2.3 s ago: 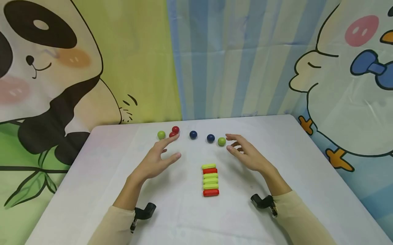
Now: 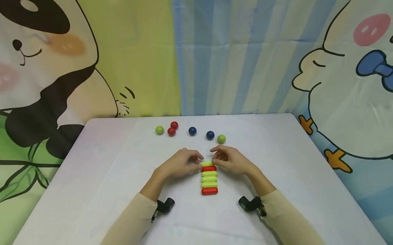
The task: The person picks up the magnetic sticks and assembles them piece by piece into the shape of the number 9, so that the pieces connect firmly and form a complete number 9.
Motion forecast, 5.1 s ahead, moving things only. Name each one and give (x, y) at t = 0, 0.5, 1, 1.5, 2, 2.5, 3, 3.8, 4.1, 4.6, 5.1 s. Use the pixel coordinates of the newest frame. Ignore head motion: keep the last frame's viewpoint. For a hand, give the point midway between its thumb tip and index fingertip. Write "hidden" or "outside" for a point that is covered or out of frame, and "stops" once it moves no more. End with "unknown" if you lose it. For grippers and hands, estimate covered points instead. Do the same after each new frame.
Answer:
yellow-green magnetic stick: (208, 164) (208, 163) (205, 161) (202, 158) (201, 154) (200, 152) stops
left hand: (200, 164) (202, 164) (199, 161) (195, 160) (195, 156) (196, 153) (195, 153) stops
right hand: (210, 158) (210, 162) (209, 161) (205, 160) (204, 155) (203, 152) (202, 146) (205, 133) stops

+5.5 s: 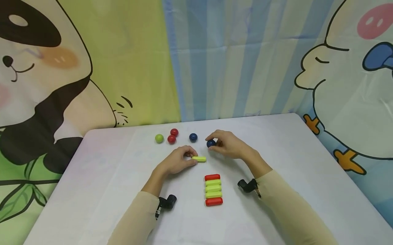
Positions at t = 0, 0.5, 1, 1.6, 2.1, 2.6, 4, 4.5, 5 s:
dark blue magnetic ball: (211, 144) (214, 154) (213, 157) stops
red magnetic ball: (172, 139) (172, 139) (172, 139) (172, 139) (172, 139) (172, 139) (171, 140) (173, 142) (178, 150)
left hand: (195, 160) (194, 160) (195, 159) (194, 159) (195, 160) (184, 146) (171, 139) (172, 142) (177, 150)
right hand: (207, 146) (209, 156) (208, 159) stops

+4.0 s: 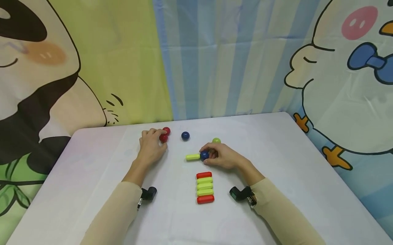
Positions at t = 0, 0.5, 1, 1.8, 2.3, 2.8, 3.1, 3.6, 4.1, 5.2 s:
red magnetic ball: (163, 138) (165, 141) (170, 149) (178, 153) (181, 157) stops
left hand: (163, 138) (165, 140) (169, 149) (178, 154) (179, 157) (181, 157) (180, 154) (184, 155) (189, 162) (202, 177)

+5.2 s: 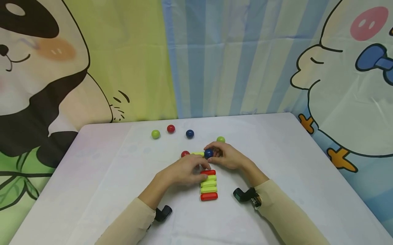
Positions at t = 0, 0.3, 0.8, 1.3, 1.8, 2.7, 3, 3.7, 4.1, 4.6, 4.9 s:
red magnetic stick: (208, 172) (208, 172) (209, 173) (200, 167) (191, 167) (179, 166) (180, 164) (185, 164) stops
left hand: (206, 175) (207, 175) (208, 174) (201, 169) (191, 169) (177, 168) (176, 166) (181, 164) (182, 162) stops

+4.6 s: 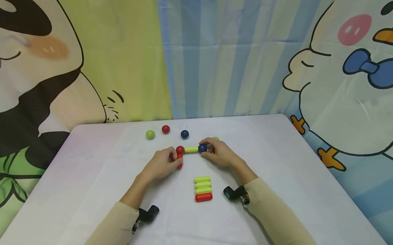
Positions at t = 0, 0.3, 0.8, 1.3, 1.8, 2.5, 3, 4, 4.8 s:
red magnetic ball: (166, 129) (166, 129) (166, 129) (166, 129) (166, 129) (166, 129) (167, 129) (163, 127) (166, 142)
left hand: (176, 162) (177, 161) (177, 161) (175, 156) (170, 137) (168, 129) (167, 130) (164, 129) (167, 144)
right hand: (199, 150) (199, 150) (199, 149) (199, 149) (199, 150) (198, 149) (198, 149) (190, 148) (179, 154)

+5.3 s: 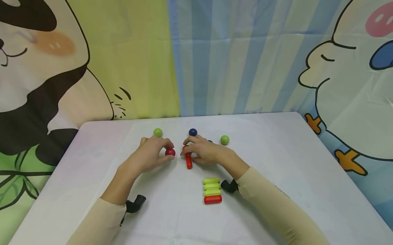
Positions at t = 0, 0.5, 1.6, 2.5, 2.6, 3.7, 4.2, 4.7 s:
red magnetic ball: (170, 153) (170, 164) (184, 169) stops
left hand: (171, 155) (170, 166) (180, 172) (183, 171) (183, 171) (184, 168) stops
right hand: (186, 159) (185, 159) (184, 156) (201, 147) (202, 147) (203, 146) (202, 151) (206, 166)

